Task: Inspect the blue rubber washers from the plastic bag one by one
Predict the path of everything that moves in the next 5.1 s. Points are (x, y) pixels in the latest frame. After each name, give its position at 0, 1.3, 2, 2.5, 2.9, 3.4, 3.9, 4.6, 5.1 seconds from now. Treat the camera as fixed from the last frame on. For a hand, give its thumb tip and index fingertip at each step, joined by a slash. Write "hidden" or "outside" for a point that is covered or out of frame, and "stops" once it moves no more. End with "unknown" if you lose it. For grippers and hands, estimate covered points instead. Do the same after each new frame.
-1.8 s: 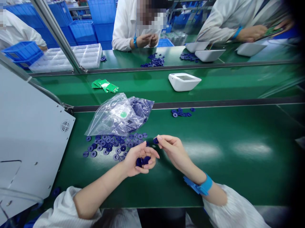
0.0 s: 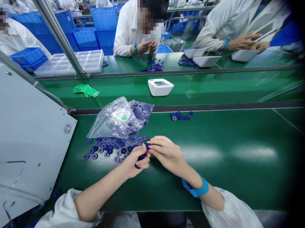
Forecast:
blue rubber washer: (148, 146) (153, 158) (153, 158) (154, 154) (154, 155) (154, 138) hidden hidden hidden
blue rubber washer: hidden hidden hidden hidden hidden hidden (147, 161) (151, 153) (153, 155)
left hand: (146, 143)/(148, 153) (152, 158)/(156, 164) (150, 158)/(156, 163) (152, 154)/(156, 162) (152, 154)/(157, 161) (153, 150)/(158, 160) (145, 141)/(153, 154) (150, 147)/(152, 157) (152, 152)/(153, 158)
right hand: (152, 150)/(146, 149) (151, 166)/(149, 152) (151, 167)/(149, 155) (157, 149)/(156, 163) (155, 148)/(155, 161) (157, 137)/(153, 142) (148, 156)/(147, 159) (153, 150)/(153, 155) (154, 151)/(154, 155)

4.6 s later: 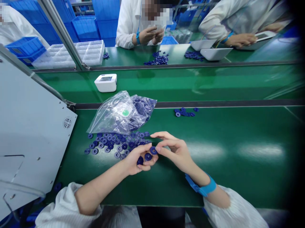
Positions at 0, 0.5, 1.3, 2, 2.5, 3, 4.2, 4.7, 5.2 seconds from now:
left hand: (152, 143)/(154, 154) (155, 149)/(155, 155) (154, 148)/(154, 150) (154, 148)/(150, 151) (156, 150)/(155, 152) (155, 149)/(153, 151) (154, 149)/(153, 147) (154, 149)/(153, 153) (154, 149)/(155, 151)
right hand: (156, 147)/(156, 152) (157, 148)/(156, 152) (155, 155)/(154, 149) (157, 152)/(150, 149) (157, 152)/(153, 152) (156, 151)/(154, 155) (152, 153)/(152, 146) (157, 152)/(153, 150) (157, 151)/(156, 156)

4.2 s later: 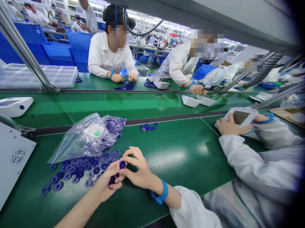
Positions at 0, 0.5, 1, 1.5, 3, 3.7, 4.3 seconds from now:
blue rubber washer: hidden hidden hidden hidden (119, 176) (119, 171) (121, 168)
left hand: (121, 164)/(123, 164) (122, 165)/(122, 169) (121, 165)/(124, 166) (120, 166)/(124, 167) (124, 167)/(125, 168) (117, 157)/(124, 158) (117, 156)/(123, 157)
right hand: (120, 169)/(120, 162) (123, 167)/(120, 166) (124, 166)/(122, 171) (121, 168)/(122, 162) (122, 156)/(119, 153) (118, 174)/(118, 173) (117, 170)/(117, 170)

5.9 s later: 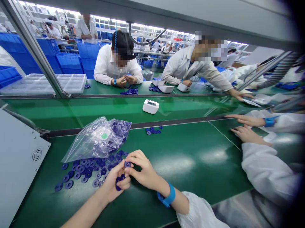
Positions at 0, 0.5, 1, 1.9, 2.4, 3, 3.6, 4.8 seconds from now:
blue rubber washer: (128, 165) (127, 164) (128, 165) (128, 167) (129, 168) (128, 166) (129, 167) (130, 174)
left hand: (126, 159)/(129, 168) (126, 159)/(130, 167) (127, 159)/(128, 169) (130, 167)/(127, 171) (130, 168)/(127, 172) (126, 164)/(125, 168) (127, 166)/(125, 171) (129, 174)/(132, 181)
right hand: (126, 168)/(125, 164) (125, 169)/(125, 162) (125, 169)/(125, 165) (129, 167)/(128, 171) (130, 168)/(129, 172) (126, 171)/(125, 166) (128, 170)/(124, 168) (126, 187)/(125, 173)

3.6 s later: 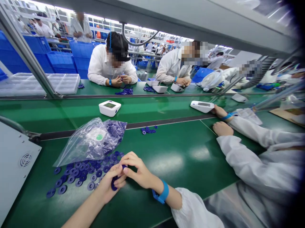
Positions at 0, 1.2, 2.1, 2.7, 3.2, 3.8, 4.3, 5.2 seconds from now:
blue rubber washer: (124, 167) (126, 174) (126, 166) hidden hidden hidden hidden hidden
blue rubber washer: hidden hidden hidden (122, 184) (121, 174) (124, 175) stops
handful of blue rubber washers: (115, 183) (113, 189) (114, 186) (116, 189) (114, 183) (112, 185) stops
left hand: (122, 167)/(120, 171) (124, 174)/(127, 181) (125, 167)/(127, 176) (127, 165)/(134, 176) (114, 156)/(127, 157) (123, 168)/(129, 175) (122, 174)/(128, 177) (122, 176)/(126, 174)
right hand: (123, 170)/(119, 169) (121, 187)/(121, 174) (124, 170)/(123, 164) (126, 160)/(121, 155) (121, 177)/(119, 174) (122, 183)/(122, 173) (127, 182)/(126, 174) (126, 185)/(126, 175)

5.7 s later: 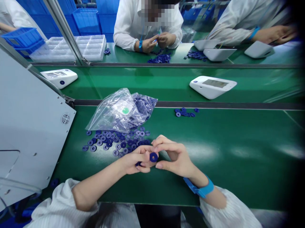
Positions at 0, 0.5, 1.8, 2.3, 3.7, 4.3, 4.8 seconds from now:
blue rubber washer: (153, 157) (153, 147) hidden hidden hidden hidden hidden
blue rubber washer: hidden hidden hidden (147, 148) (154, 158) (154, 161) (154, 163)
handful of blue rubber washers: (138, 163) (139, 160) (138, 153) (141, 157) (140, 163) (139, 164) (139, 166)
left hand: (151, 156)/(154, 156) (154, 144)/(153, 152) (139, 137)/(145, 137) (144, 137)/(151, 140) (152, 157)/(156, 160) (153, 160)/(158, 165) (155, 160)/(156, 164)
right hand: (155, 166)/(153, 153) (155, 146)/(152, 150) (141, 158)/(141, 155) (153, 152)/(147, 152) (149, 163)/(147, 153) (149, 169)/(149, 157) (150, 170)/(149, 159)

